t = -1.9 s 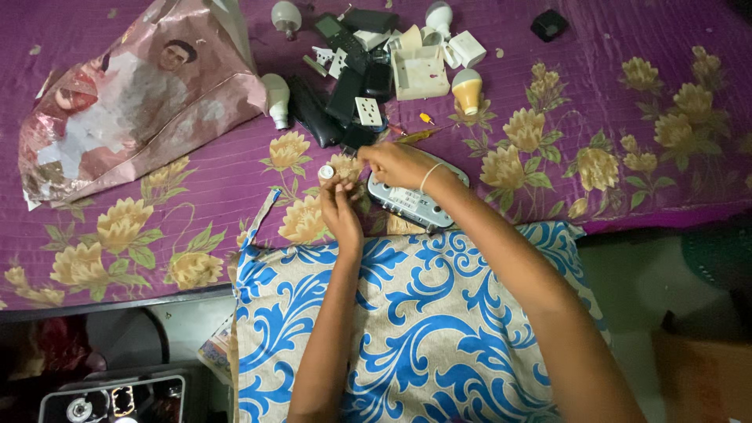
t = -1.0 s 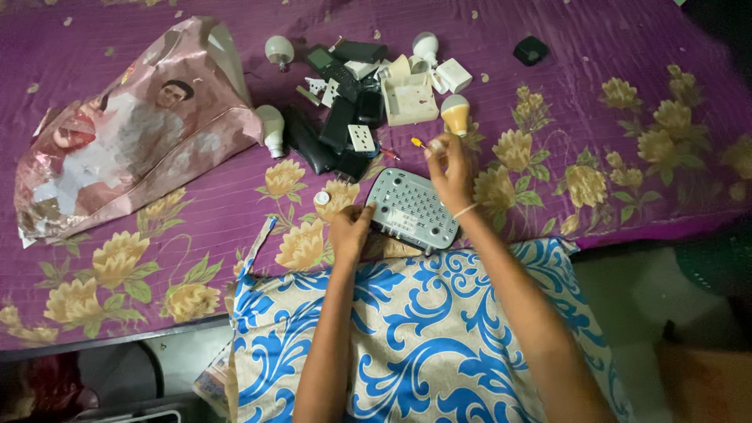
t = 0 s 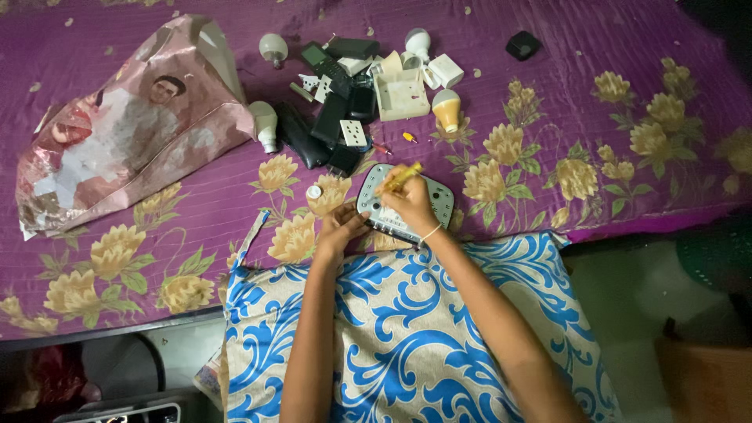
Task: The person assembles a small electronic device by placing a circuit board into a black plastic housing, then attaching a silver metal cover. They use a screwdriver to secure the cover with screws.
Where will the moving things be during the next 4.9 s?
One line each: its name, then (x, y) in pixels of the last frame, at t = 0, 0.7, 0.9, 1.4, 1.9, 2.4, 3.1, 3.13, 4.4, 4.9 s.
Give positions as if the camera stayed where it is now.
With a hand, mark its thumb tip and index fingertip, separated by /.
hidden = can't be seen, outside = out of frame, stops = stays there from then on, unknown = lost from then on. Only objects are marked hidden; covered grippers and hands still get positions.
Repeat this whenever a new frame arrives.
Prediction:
yellow-handled screwdriver: (398, 180) (363, 176) (362, 175) (360, 175) (354, 181) (356, 179) (350, 180) (350, 180) (360, 176) (360, 178)
left hand: (365, 216)/(363, 206) (368, 215)/(367, 208) (367, 213)/(367, 203) (368, 181)/(358, 168) (349, 174)/(348, 159) (362, 176)/(346, 167) (362, 171)/(342, 170) (361, 171)/(343, 169) (357, 170)/(345, 171) (365, 170)/(347, 173)
right hand: (382, 194)/(385, 185) (349, 199)/(372, 179) (347, 190)/(366, 176) (353, 187)/(360, 181) (351, 196)/(351, 186) (349, 194)/(355, 178) (342, 191)/(357, 179) (343, 192)/(356, 178) (365, 182)/(352, 175) (360, 188)/(352, 177)

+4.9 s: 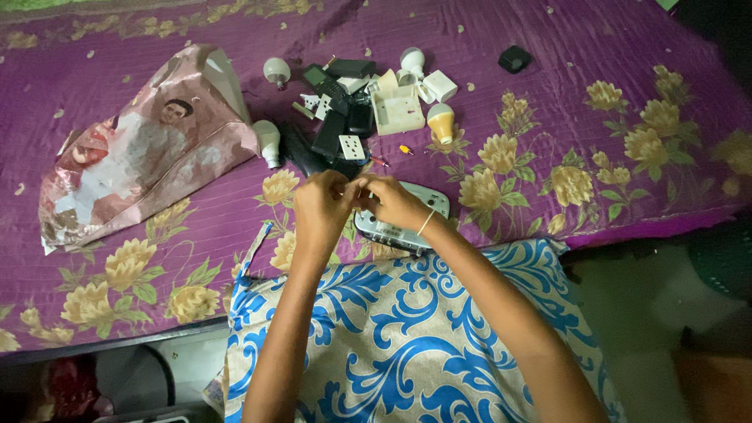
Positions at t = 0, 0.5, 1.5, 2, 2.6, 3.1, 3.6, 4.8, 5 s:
yellow-handled screwdriver: (355, 190) (357, 191) hidden hidden hidden hidden hidden (374, 190) (373, 189)
left hand: (360, 182)/(343, 186) (356, 188)/(343, 185) (351, 183)/(340, 187) (354, 186)/(346, 193) (360, 188)/(358, 188) (360, 185)/(350, 191) (361, 187)/(355, 189) (377, 244)/(359, 215) (378, 242)/(361, 210)
right hand: (358, 202)/(350, 191) (357, 208)/(351, 194) (352, 211)/(349, 197) (354, 207)/(354, 198) (365, 204)/(360, 198) (363, 204)/(359, 199) (359, 206)/(356, 198) (369, 205)/(370, 199) (368, 207)/(369, 199)

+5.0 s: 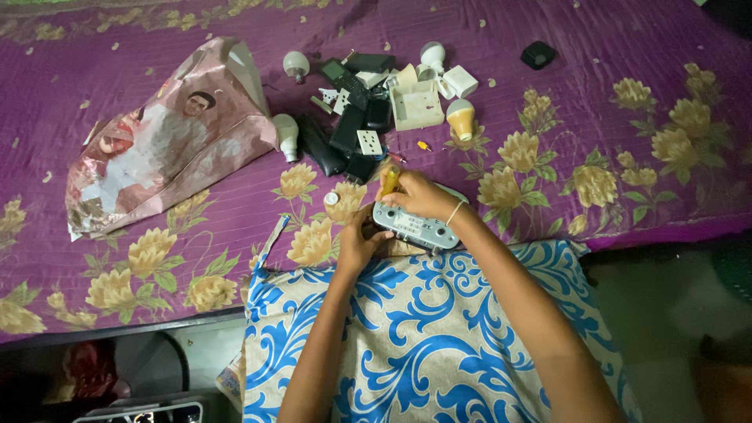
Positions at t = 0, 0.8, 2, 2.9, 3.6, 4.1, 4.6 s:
yellow-handled screwdriver: (389, 182) (384, 192) hidden hidden hidden hidden (372, 176)
left hand: (392, 236)/(376, 203) (393, 238)/(377, 205) (341, 164)/(359, 193) (367, 162)/(370, 193) (369, 153)/(367, 183) (398, 162)/(395, 187) (368, 181)/(352, 162)
right hand: (383, 201)/(384, 193) (382, 206)/(379, 193) (366, 206)/(361, 200) (439, 201)/(442, 185) (438, 202)/(440, 184) (437, 201)/(441, 177) (378, 191)/(359, 157)

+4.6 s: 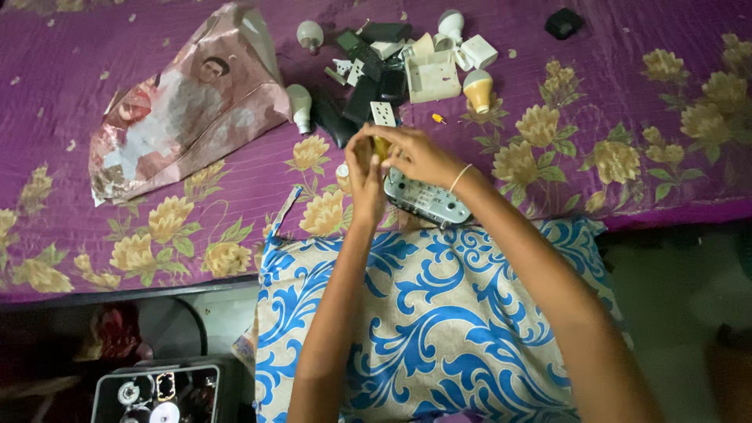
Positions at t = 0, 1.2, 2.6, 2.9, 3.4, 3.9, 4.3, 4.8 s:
black device with perforated silver metal cover: (430, 192) (466, 187) (427, 185) (422, 185) (406, 183) (411, 190) (436, 171) (432, 174)
yellow-handled screwdriver: (381, 149) hidden (429, 173) (428, 180) (495, 158) (504, 158) (520, 147) (519, 152)
left hand: (377, 155)/(360, 134) (434, 196)/(422, 175) (420, 191)/(396, 162) (416, 190)/(388, 161) (389, 180)/(362, 164) (411, 190)/(377, 172) (417, 157)/(404, 135) (451, 133)/(440, 127)
right hand: (387, 165)/(368, 129) (454, 175)/(453, 175) (446, 184)/(445, 179) (439, 183)/(433, 175) (487, 169)/(496, 149) (506, 171)/(500, 160) (514, 162)/(514, 154) (512, 170)/(514, 158)

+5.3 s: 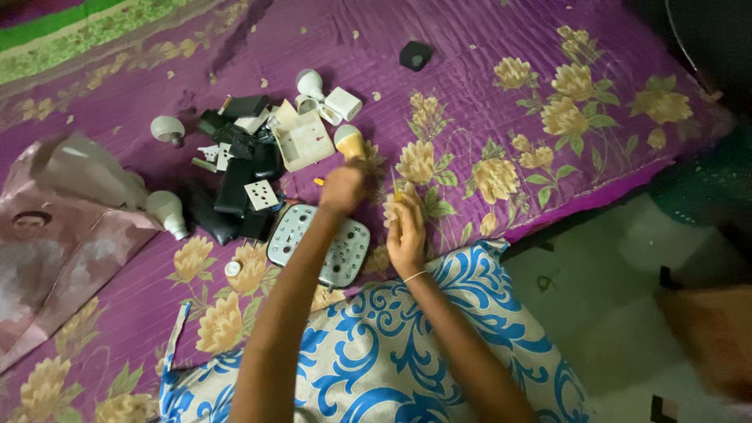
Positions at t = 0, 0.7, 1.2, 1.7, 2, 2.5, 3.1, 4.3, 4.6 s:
yellow-handled screwdriver: (398, 194) (408, 194) (415, 194) (349, 254) (346, 255) (356, 237) (353, 243) (342, 250) (341, 256)
left hand: (365, 179)/(368, 167) (434, 155)/(439, 149) (298, 268)/(298, 262) (329, 276)/(323, 263) (335, 273)/(329, 262) (300, 287)/(287, 275) (329, 257)/(314, 258) (325, 257)/(319, 249) (326, 258)/(322, 249)
right hand: (396, 216)/(394, 203) (404, 211)/(406, 200) (417, 212)/(413, 204) (343, 276)/(341, 268) (342, 280)/(340, 272) (356, 262)/(354, 255) (354, 262)/(349, 257) (346, 266)/(338, 261) (349, 273)/(337, 265)

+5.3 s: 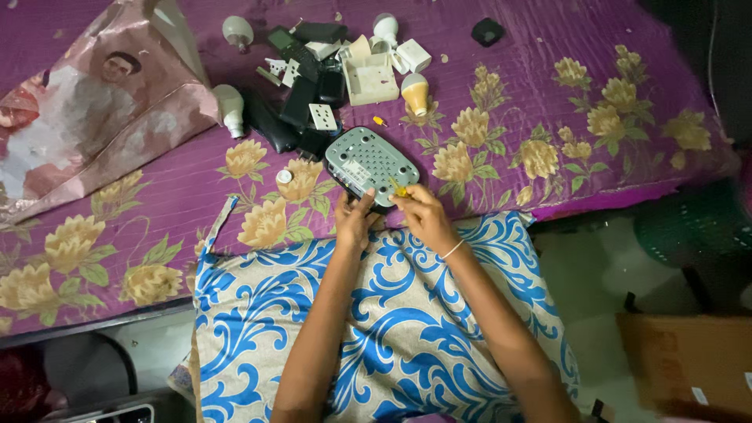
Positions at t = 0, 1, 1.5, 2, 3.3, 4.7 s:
yellow-handled screwdriver: (399, 190) (426, 185) (429, 183) (428, 184) (413, 180) (406, 182)
right hand: (404, 209)/(391, 195) (429, 191)/(416, 183) (430, 191)/(417, 179) (427, 192)/(415, 180) (423, 186)/(411, 175) (404, 191)/(408, 185)

